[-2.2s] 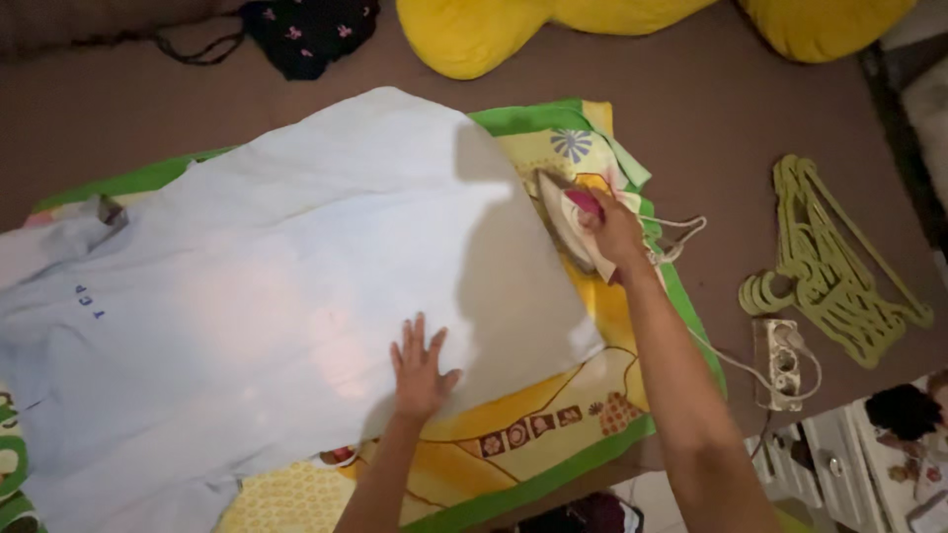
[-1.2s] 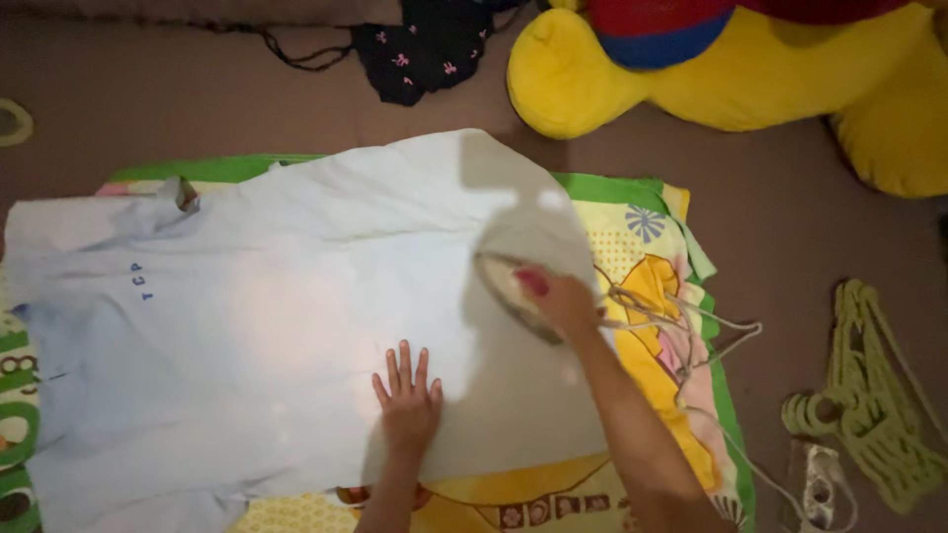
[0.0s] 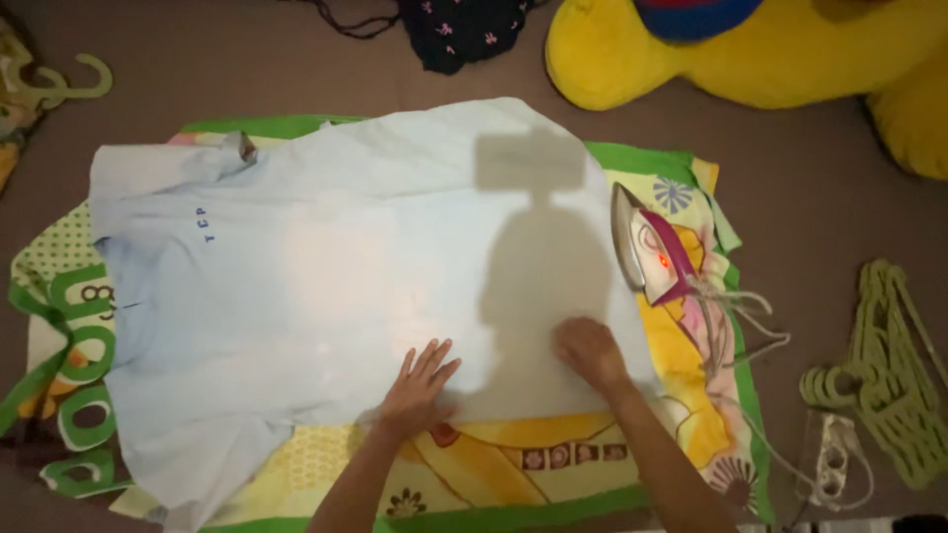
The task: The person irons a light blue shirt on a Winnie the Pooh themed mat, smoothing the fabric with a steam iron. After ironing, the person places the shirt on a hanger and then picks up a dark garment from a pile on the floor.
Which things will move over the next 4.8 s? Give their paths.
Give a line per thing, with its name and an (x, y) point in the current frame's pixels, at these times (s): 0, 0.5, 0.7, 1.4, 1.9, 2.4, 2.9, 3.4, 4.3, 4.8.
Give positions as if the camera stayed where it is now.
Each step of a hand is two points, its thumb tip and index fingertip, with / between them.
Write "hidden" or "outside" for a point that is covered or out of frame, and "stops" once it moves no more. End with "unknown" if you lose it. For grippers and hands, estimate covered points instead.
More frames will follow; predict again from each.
light blue shirt: (363, 281) (363, 279) (366, 276) (368, 295) (382, 318) (382, 311) (369, 309) (385, 333) (382, 320) (379, 317)
left hand: (454, 411)/(456, 361) (410, 400)/(421, 383) (381, 394)/(378, 369) (352, 419)/(355, 405) (357, 387)/(362, 372) (342, 356)/(324, 325) (286, 330)/(285, 326) (278, 370)/(274, 361) (393, 229)/(393, 218) (384, 220)/(386, 215)
right hand: (563, 346)/(566, 326) (553, 410)/(545, 383) (599, 376)/(591, 360) (626, 396)/(614, 380) (594, 370)/(597, 362) (617, 327)/(631, 329) (614, 320)/(635, 314) (621, 384)/(636, 377) (526, 217)/(528, 195) (569, 215)/(573, 197)

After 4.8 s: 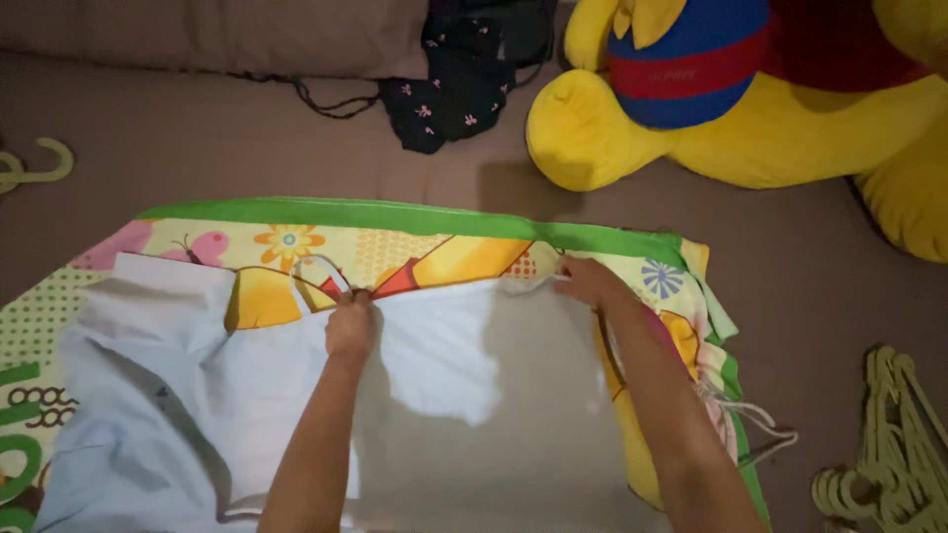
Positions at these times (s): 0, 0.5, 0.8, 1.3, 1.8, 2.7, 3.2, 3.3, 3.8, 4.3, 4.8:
white and magenta iron: (664, 341) (664, 341) (664, 341) (622, 326) (545, 348) (526, 307) (472, 328) (472, 304) (420, 345) (393, 408) (366, 378)
left hand: (364, 300)/(368, 294) (452, 392)/(443, 353) (410, 372)/(388, 334) (423, 393)/(396, 356) (424, 421)/(377, 349) (424, 422)/(376, 347) (402, 401)/(380, 354) (400, 402)/(379, 353) (320, 377)/(309, 349) (170, 401)/(156, 379) (176, 400)/(134, 390)
right hand: (559, 291)/(564, 272) (496, 382)/(492, 345) (606, 297)/(617, 276) (624, 312)/(627, 290) (551, 343)/(546, 324) (521, 290)/(527, 275) (471, 309)/(476, 297) (472, 288)/(478, 274) (418, 330)/(423, 315) (384, 414)/(380, 390) (358, 379)/(356, 351)

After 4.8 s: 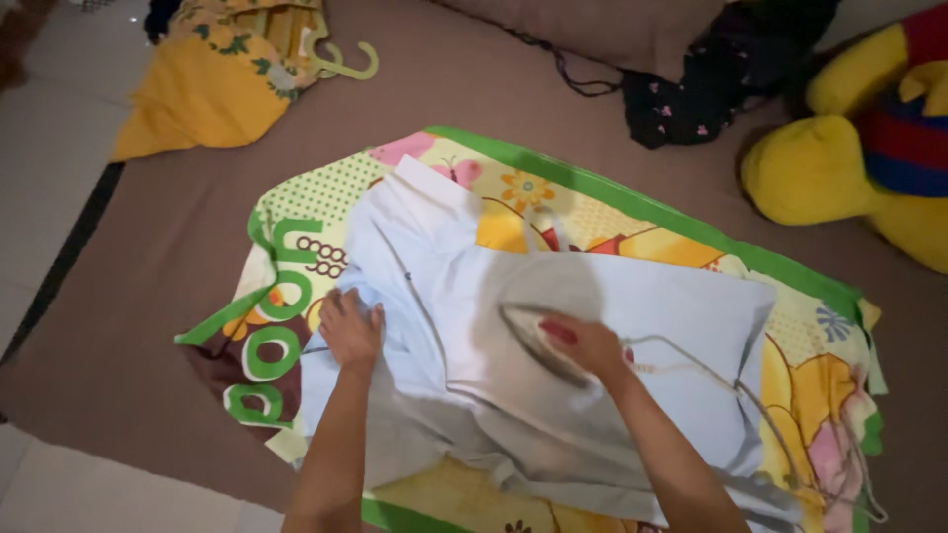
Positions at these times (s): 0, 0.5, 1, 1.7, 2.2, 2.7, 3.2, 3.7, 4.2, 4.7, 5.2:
white and magenta iron: (557, 342) (538, 316) (525, 339) (536, 308) (480, 337) (421, 316) (379, 266) (357, 250) (396, 275) (524, 282) (595, 325)
light blue shirt: (526, 363) (520, 355) (522, 359) (506, 353) (516, 360) (519, 360) (513, 347) (517, 345) (513, 367) stops
left hand: (379, 311)/(352, 292) (356, 286)/(334, 283) (368, 280)/(363, 254) (461, 243)/(467, 231) (333, 275)/(293, 264) (321, 249)/(315, 257) (331, 240)/(321, 242) (327, 256)/(317, 258) (358, 261)/(342, 240) (456, 309)/(447, 281) (507, 334)/(502, 304)
right hand: (547, 341)/(547, 317) (539, 307)/(544, 285) (526, 339)/(525, 316) (521, 324)/(518, 309) (480, 354)/(475, 339) (434, 331)/(432, 314) (410, 274)/(413, 253) (390, 257)/(396, 237) (419, 280)/(425, 260) (529, 276)/(536, 257) (580, 315)/(589, 302)

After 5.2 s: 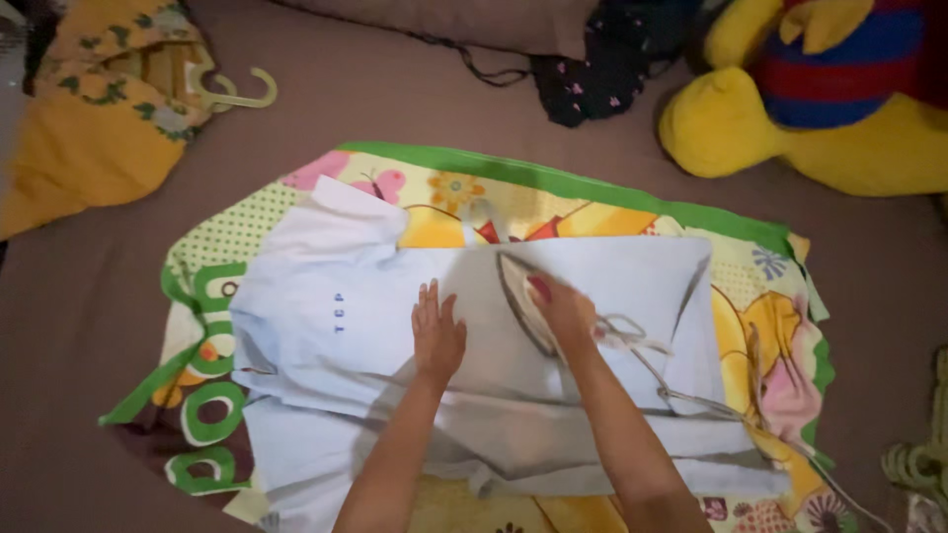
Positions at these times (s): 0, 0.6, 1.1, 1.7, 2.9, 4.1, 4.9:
white and magenta iron: (533, 301) (674, 310) (617, 300) (747, 321) (774, 350) stops
light blue shirt: (474, 363) (474, 363) (474, 363) (474, 363) (477, 389) (721, 526) outside
left hand: (462, 323)/(452, 295) (496, 349)/(484, 310) (542, 327)/(533, 293) (522, 287)/(513, 260) (514, 338)/(509, 314) (720, 453)/(700, 370) outside
right hand: (530, 292)/(537, 278) (669, 293)/(679, 283) (600, 291)/(605, 279) (742, 309)/(755, 298) (600, 335)/(613, 317) outside outside

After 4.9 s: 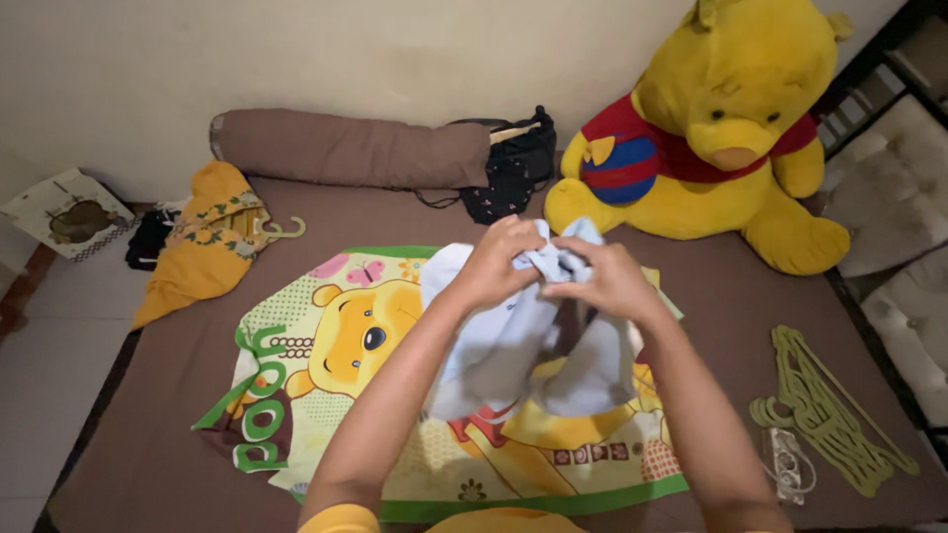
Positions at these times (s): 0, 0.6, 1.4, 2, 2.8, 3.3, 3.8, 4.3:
light blue shirt: (526, 323) (543, 309) (492, 292) (475, 181) (476, 321) (484, 339) (487, 340) (488, 328)
left hand: (542, 275)/(542, 253) (464, 275)/(472, 277) (340, 180)/(347, 180) (251, 148)/(261, 135) (313, 392)/(317, 389) (340, 419)/(332, 410) (344, 392)/(324, 384) (361, 391)/(362, 383)
right hand: (554, 285)/(559, 244) (596, 259)/(594, 241) (656, 229)/(675, 219) (689, 186)/(697, 187) (571, 398)/(558, 391) (553, 427)/(553, 417) (482, 386)/(486, 380) (381, 309)/(377, 304)

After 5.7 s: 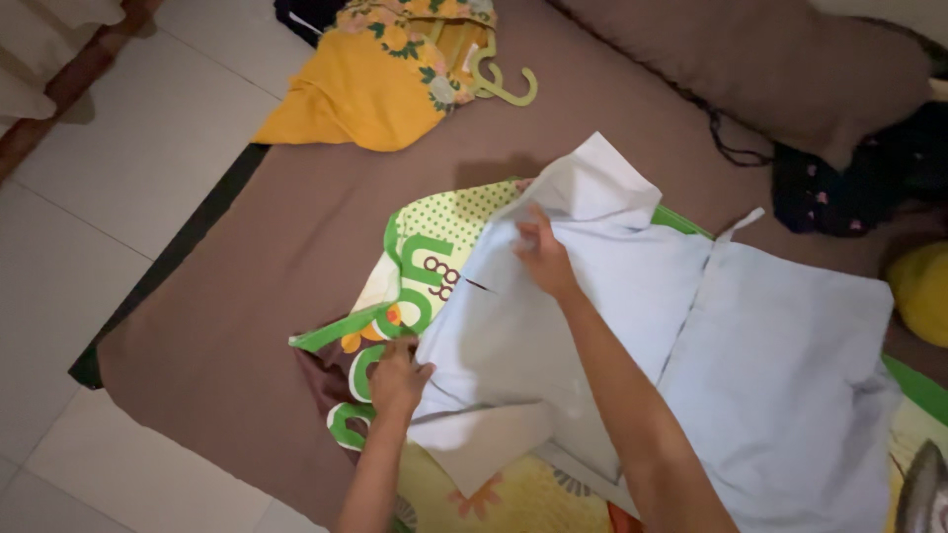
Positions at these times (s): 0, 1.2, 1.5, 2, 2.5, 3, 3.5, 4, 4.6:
light blue shirt: (652, 348) (602, 371) (593, 354) (614, 375) (611, 370) (622, 363) (636, 352) (630, 357) (699, 377)
left hand: (433, 369)/(413, 344) outside outside outside outside (756, 455)/(758, 438) (810, 375)/(778, 329) (808, 422)/(822, 389) (802, 472)/(825, 445)
right hand: (518, 250)/(534, 209) (787, 532)/(810, 517) outside (815, 528)/(774, 503) outside (838, 454)/(831, 440) (810, 376)/(819, 373) (845, 378)/(845, 389) (914, 425)/(928, 418)

